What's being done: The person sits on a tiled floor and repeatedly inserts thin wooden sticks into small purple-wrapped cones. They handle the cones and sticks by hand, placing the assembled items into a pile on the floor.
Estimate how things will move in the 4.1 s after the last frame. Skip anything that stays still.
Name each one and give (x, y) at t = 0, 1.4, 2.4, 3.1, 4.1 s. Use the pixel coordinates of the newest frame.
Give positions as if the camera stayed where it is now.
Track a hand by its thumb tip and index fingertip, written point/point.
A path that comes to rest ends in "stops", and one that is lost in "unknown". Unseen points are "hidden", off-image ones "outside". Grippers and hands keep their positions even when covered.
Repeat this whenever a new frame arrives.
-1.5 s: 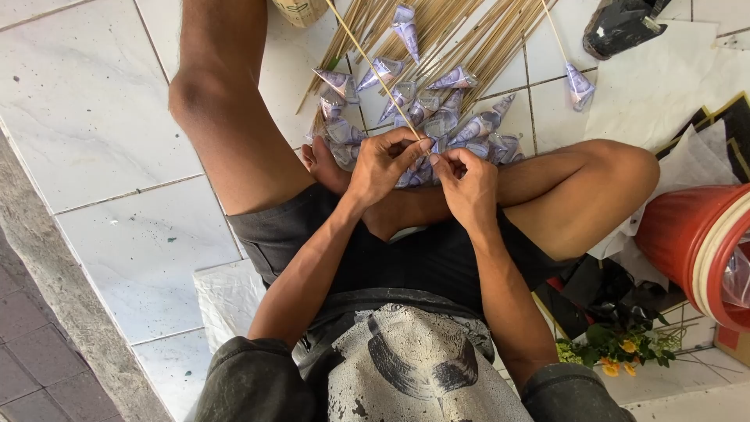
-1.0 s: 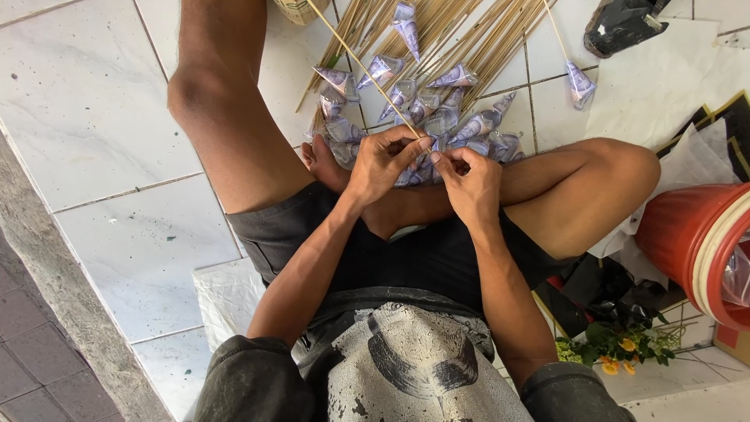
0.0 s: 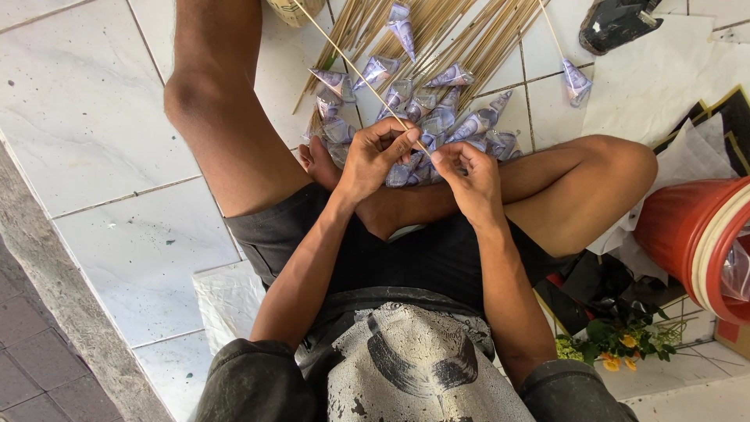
thin wooden stick: (360, 75) (350, 78) (351, 79) (352, 80) (333, 78)

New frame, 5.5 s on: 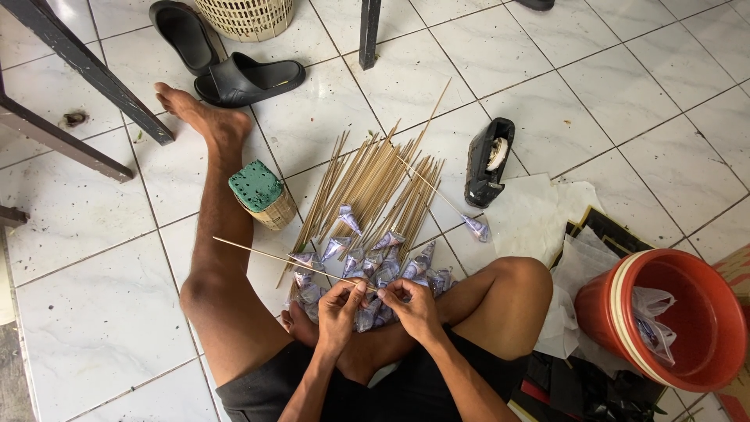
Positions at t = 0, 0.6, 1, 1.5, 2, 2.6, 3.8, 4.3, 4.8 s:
thin wooden stick: (296, 265) (298, 258) (299, 257) (307, 253) (373, 256) (385, 262) (392, 280) (444, 260) (451, 238)
left hand: (363, 287)/(367, 289) (362, 285)/(366, 291) (364, 286)/(368, 290) (365, 286)/(368, 292) (388, 305)/(391, 312) (391, 311)/(397, 314) (393, 315)/(384, 332) (327, 270)/(329, 270) (337, 273)/(336, 262)
right hand: (378, 291)/(386, 299) (379, 293)/(386, 301) (378, 294)/(384, 301) (380, 290)/(390, 304) (390, 282)/(391, 296) (384, 288)/(387, 296) (394, 285)/(387, 274) (437, 260)/(433, 247) (444, 236)/(439, 226)

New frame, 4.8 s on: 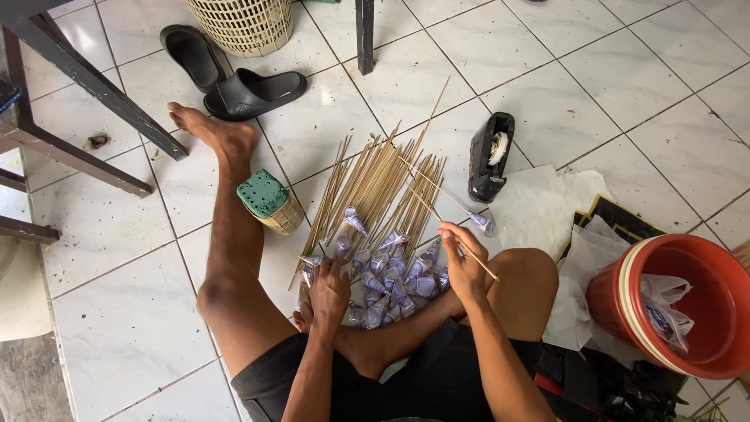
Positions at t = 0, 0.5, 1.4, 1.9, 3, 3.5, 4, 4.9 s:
thin wooden stick: (452, 234) (448, 241) (397, 259) (402, 259) (413, 257) (411, 258) (393, 271) (396, 256)
purple-wrapped cone: (342, 245) (342, 251) (377, 271) (380, 274) (379, 274) (380, 281) (373, 294) (342, 293)
left hand: (347, 274)/(345, 264) (354, 260)/(347, 249) (373, 283)/(366, 268) (372, 284)/(371, 281) (370, 284)/(374, 286) (346, 277)/(345, 276) (388, 298)/(389, 301) (331, 270)/(342, 268)
right hand: (445, 232)/(440, 223) (444, 242)/(438, 233) (385, 289)/(383, 261) (389, 279)/(385, 265) (397, 266)/(397, 264) (398, 271)/(399, 270) (387, 289)/(378, 280) (400, 273)/(396, 267)

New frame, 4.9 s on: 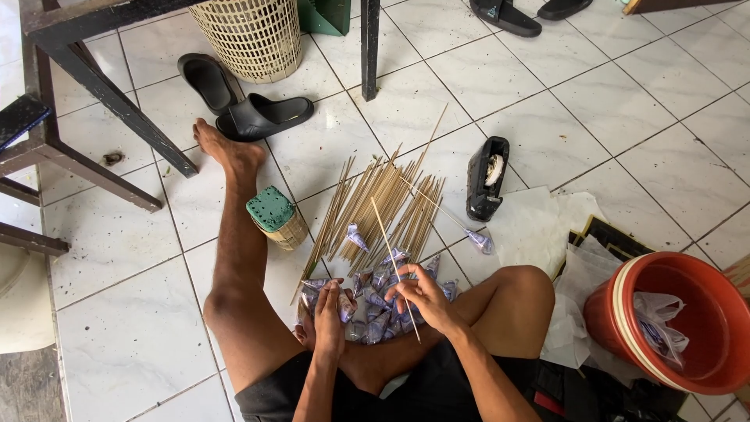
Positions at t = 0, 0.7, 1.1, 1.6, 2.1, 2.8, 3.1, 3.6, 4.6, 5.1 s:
thin wooden stick: (396, 270) (390, 261) (400, 264) (395, 276) (393, 278) (394, 280) (393, 280) (392, 280) (393, 281) (399, 290)
left hand: (334, 283)/(343, 281) (327, 289)/(343, 282) (340, 285)/(344, 290) (344, 284)/(348, 278) (344, 284)/(353, 287) (346, 285)/(353, 286) (348, 286)/(355, 288) (349, 286)/(355, 281) (348, 284)/(358, 281) (325, 273)/(338, 265)
right hand: (400, 286)/(396, 280) (389, 276)/(388, 277) (398, 271)/(394, 276) (394, 277)/(390, 287) (390, 281)/(388, 290) (391, 282)/(388, 290) (391, 281)/(388, 290) (391, 281)/(388, 292) (390, 281)/(388, 291) (396, 293)/(397, 308)

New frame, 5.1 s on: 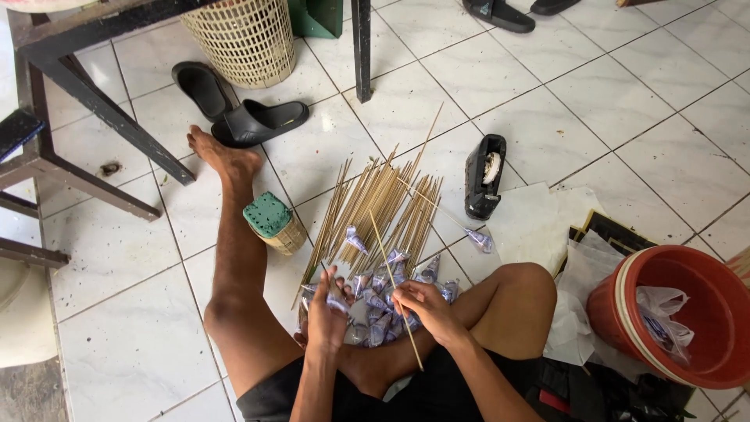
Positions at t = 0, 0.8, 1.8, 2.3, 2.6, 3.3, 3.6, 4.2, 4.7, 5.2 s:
thin wooden stick: (396, 291) (393, 351) (376, 346) (369, 328) (371, 315) (422, 347) (404, 343) (407, 318) stops
purple-wrapped cone: (336, 298) (332, 254) (322, 307) (348, 311) (343, 300) (401, 317) (398, 313) (405, 326) (406, 333) (397, 331)
left hand: (322, 275)/(335, 267) (307, 240)/(316, 230) (300, 285)/(310, 285) (327, 289)/(343, 290) (324, 279)/(335, 272) (393, 279)/(403, 285) (392, 278)/(404, 282) (405, 293)/(417, 296) (406, 301)/(416, 303) (401, 295)/(412, 297)
right hand: (393, 294)/(394, 309) (398, 364)/(401, 383) (369, 345)/(372, 354) (368, 334)/(371, 342) (387, 323)/(389, 338) (389, 268)/(390, 274) (391, 258)/(391, 265) (412, 243)/(413, 248) (411, 242)/(411, 249) (391, 262)/(402, 280)

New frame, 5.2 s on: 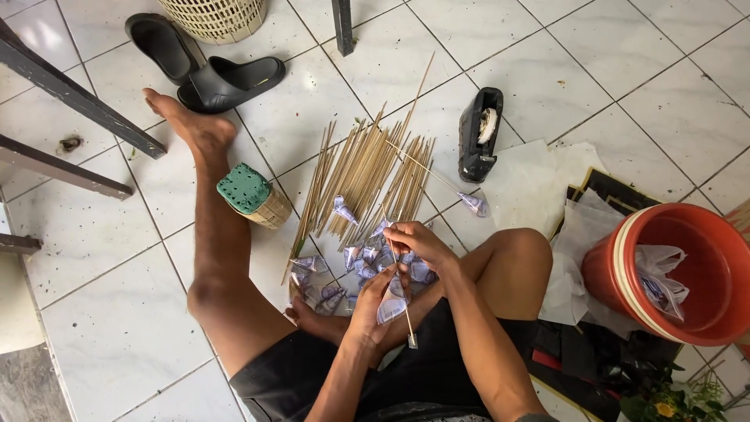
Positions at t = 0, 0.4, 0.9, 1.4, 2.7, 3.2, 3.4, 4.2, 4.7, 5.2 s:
thin wooden stick: (401, 287) (394, 286) (393, 281) (390, 284) (388, 283) (385, 281) (383, 278) (383, 270) (383, 270) (382, 278)
purple-wrapped cone: (391, 304) (393, 301) (394, 302) (390, 309) (383, 307) (382, 306) (382, 305) (384, 304) (384, 302) (379, 321)
left hand: (394, 267)/(406, 268) (391, 265)/(403, 269) (391, 267)/(405, 267) (391, 271)/(403, 270) (386, 267)/(393, 283) (384, 266)/(392, 283) (384, 267)/(392, 280) (383, 267)/(394, 277) (382, 266)/(390, 275) (383, 282)/(389, 289)
right hand: (383, 232)/(395, 250) (384, 232)/(393, 249) (386, 229)/(394, 247) (383, 236)/(389, 247) (375, 253)/(386, 263) (374, 260)/(382, 268) (374, 255)/(387, 262) (378, 245)/(388, 254) (378, 250)/(384, 259) (377, 276)/(385, 285)

